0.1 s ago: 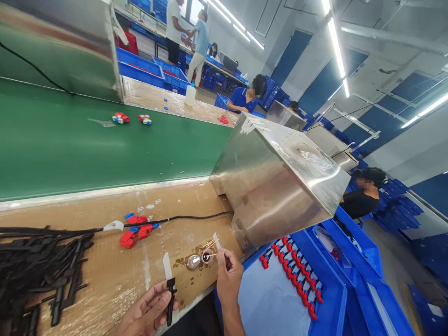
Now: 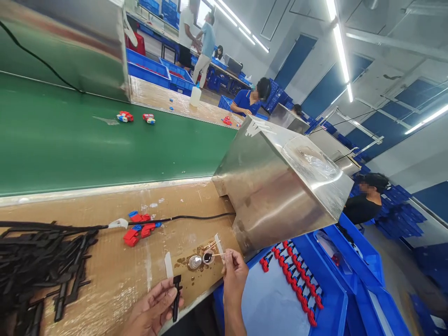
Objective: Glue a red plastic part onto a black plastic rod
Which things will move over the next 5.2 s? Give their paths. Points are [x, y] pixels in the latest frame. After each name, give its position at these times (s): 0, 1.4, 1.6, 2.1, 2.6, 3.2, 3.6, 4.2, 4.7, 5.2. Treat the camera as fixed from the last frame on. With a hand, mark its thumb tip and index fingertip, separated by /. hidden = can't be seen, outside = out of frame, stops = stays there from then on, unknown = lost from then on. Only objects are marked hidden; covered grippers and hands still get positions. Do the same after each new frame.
black plastic rod: hidden [173, 301] [174, 305] [174, 306] [173, 309] [172, 310] [163, 323] [160, 330] stops
wooden glue swab: [218, 255] [189, 283] [189, 289] [190, 289] [183, 299] [178, 300] [189, 291] [199, 287] [197, 303] [187, 312]
right hand: [227, 250]/[221, 254] [200, 290]/[189, 286] [196, 292]/[185, 292] [199, 287]/[190, 293] [189, 302]/[178, 309] [185, 299]/[176, 306] [198, 286]/[188, 299] [206, 278]/[204, 285] [205, 306]/[193, 315] [195, 312]/[182, 324]

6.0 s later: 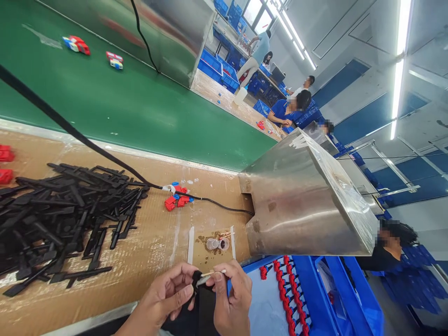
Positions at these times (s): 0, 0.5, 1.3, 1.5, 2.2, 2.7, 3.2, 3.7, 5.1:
black plastic rod: [195, 283] [194, 281] [183, 300] [182, 300] [176, 302] [179, 296] [182, 295] [191, 286] [198, 286]
wooden glue swab: [211, 275] [209, 274] [234, 274] [233, 275] [238, 276] [241, 246] [231, 243] [238, 245] [217, 267]
left hand: [197, 284]/[199, 280] [197, 282]/[200, 279] [191, 290]/[196, 276] [189, 293]/[195, 278] [178, 298]/[188, 282] [181, 293]/[186, 277] [183, 292]/[189, 280] [200, 282]/[198, 271] [202, 281]/[204, 274]
right hand: [218, 273]/[209, 277] [215, 277]/[206, 282] [244, 271]/[236, 275] [243, 274]/[235, 278] [247, 274]/[239, 278] [242, 247]/[237, 251] [230, 242]/[226, 247] [244, 242]/[240, 252] [223, 263]/[218, 273]

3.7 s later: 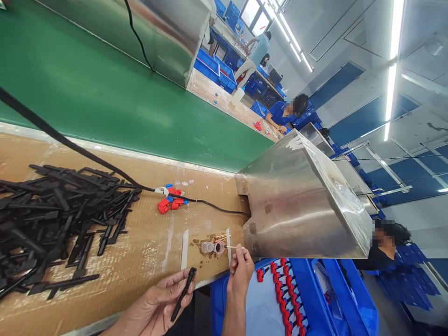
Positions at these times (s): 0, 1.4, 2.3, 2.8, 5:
black plastic rod: [183, 293] [191, 292] [186, 294] [185, 293] [99, 298]
wooden glue swab: [234, 247] [211, 272] [204, 278] [218, 275] [225, 247]
red plastic part with blue tip: [164, 205] [164, 205] [164, 205] [164, 205] [159, 245]
left hand: [192, 289]/[191, 276] [195, 287]/[198, 279] [193, 288]/[195, 280] [196, 289]/[190, 274] [100, 285]/[121, 264]
right hand: [240, 244]/[236, 255] [217, 268]/[212, 278] [207, 279]/[202, 284] [227, 273]/[220, 276] [174, 233]/[167, 236]

